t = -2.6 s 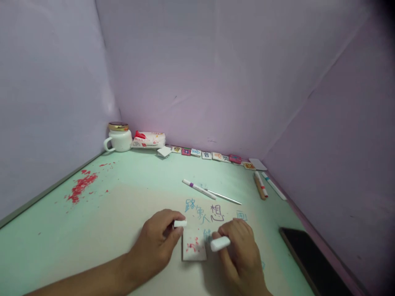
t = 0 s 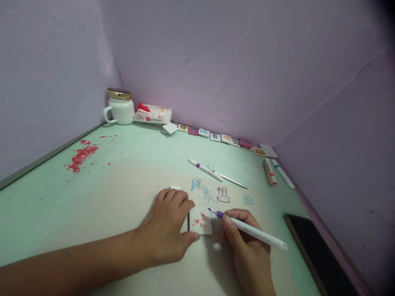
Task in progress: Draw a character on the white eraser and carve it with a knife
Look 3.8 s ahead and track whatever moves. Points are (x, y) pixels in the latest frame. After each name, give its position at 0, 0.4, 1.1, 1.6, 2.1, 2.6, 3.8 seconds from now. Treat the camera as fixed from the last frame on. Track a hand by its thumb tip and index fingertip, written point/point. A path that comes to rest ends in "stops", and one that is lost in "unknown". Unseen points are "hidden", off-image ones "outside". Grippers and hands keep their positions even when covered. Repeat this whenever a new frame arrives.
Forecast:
white marker with purple tip: (249, 229) (240, 232) (235, 233) (232, 230) (231, 230) (232, 232) (231, 229)
left hand: (195, 233)/(195, 211) (199, 241)/(195, 212) stops
right hand: (222, 215)/(224, 218) (218, 215)/(214, 215) (212, 218)/(210, 223) (210, 218)/(208, 222) (209, 217)/(207, 221) (209, 220)/(207, 228) (210, 214)/(208, 222)

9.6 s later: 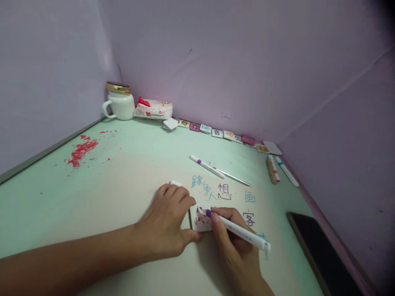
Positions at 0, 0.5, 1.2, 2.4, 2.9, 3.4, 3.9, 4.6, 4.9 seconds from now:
white square eraser with red marks: (201, 219) (201, 220) (201, 220) (186, 180) (201, 217) stops
white marker with purple tip: (235, 229) (233, 228) (231, 228) (270, 221) (267, 227) (258, 229) (248, 232) stops
left hand: (197, 233)/(195, 209) (198, 236)/(194, 208) (198, 237)/(194, 210) (178, 173)/(182, 192) (189, 228)/(196, 208) (191, 233)/(196, 211) stops
right hand: (214, 213)/(209, 215) (212, 215)/(208, 214) (211, 217)/(207, 215) (251, 200)/(240, 201) (242, 208)/(234, 207) unknown

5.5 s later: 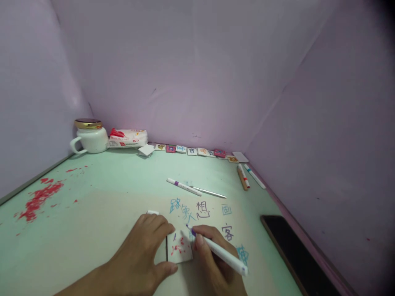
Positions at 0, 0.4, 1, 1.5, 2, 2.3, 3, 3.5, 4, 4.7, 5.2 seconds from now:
left hand: (171, 260)/(176, 237) (171, 260)/(175, 236) (172, 259)/(175, 236) (171, 258)/(175, 235) (176, 270)/(174, 240) (176, 269)/(174, 239) (176, 271)/(175, 238) (177, 270)/(175, 238) (177, 272)/(174, 239) (176, 270)/(175, 239) (175, 269)/(175, 239)
right hand: (199, 240)/(193, 236) (200, 239)/(194, 231) (199, 238)/(193, 230) (201, 240)/(195, 226) (201, 235)/(197, 230) (198, 237)/(195, 234) (195, 237)/(192, 240) stops

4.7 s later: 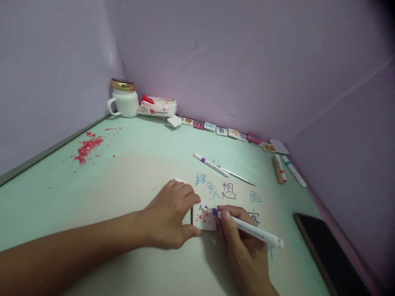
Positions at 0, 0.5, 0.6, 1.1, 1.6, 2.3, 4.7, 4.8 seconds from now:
left hand: (198, 233)/(199, 208) (197, 232)/(199, 208) (197, 233)/(199, 208) (198, 231)/(198, 210) (198, 231)/(199, 209) (197, 233)/(199, 207) (200, 229)/(199, 201) (199, 228)/(200, 200)
right hand: (223, 210)/(218, 213) (224, 211)/(217, 213) (224, 211)/(217, 213) (221, 210)/(216, 211) (221, 213)/(216, 211) (221, 211)/(216, 211) (229, 212)/(232, 195) (231, 211)/(234, 195)

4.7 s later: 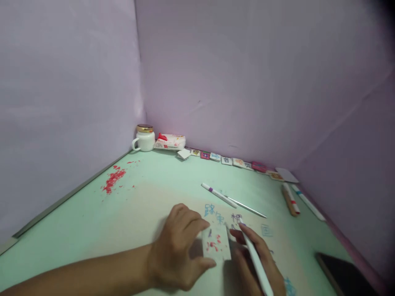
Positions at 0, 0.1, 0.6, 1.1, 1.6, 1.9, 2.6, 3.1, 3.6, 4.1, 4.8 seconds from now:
white marker with purple tip: (256, 261) (260, 262) (256, 257) (261, 259) (265, 261) (267, 258) (258, 264) (257, 260) (246, 257) (248, 257) (260, 261)
left hand: (212, 261)/(210, 231) (212, 259)/(211, 229) (207, 259)/(211, 235) (206, 261)/(212, 237) (210, 263)/(211, 238) (207, 267)/(210, 240) (208, 261)/(210, 240) (212, 267)/(210, 242) (210, 264)/(211, 244) (211, 265)/(211, 244) (211, 263)/(213, 239)

